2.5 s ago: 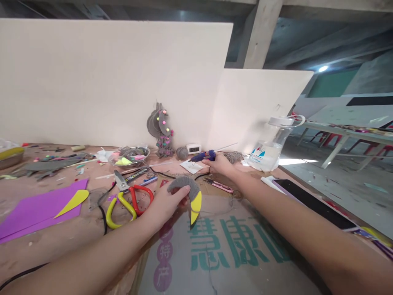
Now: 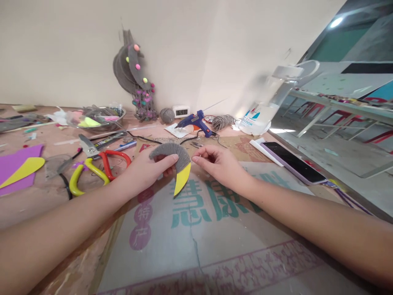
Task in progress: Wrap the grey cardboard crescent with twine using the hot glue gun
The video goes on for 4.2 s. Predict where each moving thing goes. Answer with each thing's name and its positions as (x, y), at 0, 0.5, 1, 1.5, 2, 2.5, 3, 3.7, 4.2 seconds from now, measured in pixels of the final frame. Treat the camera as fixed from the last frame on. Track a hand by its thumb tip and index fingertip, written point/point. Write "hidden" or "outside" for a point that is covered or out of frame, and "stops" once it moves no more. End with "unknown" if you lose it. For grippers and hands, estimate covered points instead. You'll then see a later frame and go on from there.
left hand: (178, 156)/(175, 165) (177, 153)/(174, 161) (172, 143)/(176, 151) (177, 151)/(175, 158) (178, 154)/(177, 159) (179, 154)/(178, 159) (177, 151)/(175, 159) (173, 147)/(173, 154) (173, 146)/(172, 153)
right hand: (194, 158)/(194, 161) (207, 142)/(201, 138) (192, 160)/(196, 173) (202, 153)/(196, 143) (193, 162)/(191, 161) (195, 156)/(189, 159) (194, 161)/(199, 169) (188, 181)/(186, 181) (191, 161)/(197, 177)

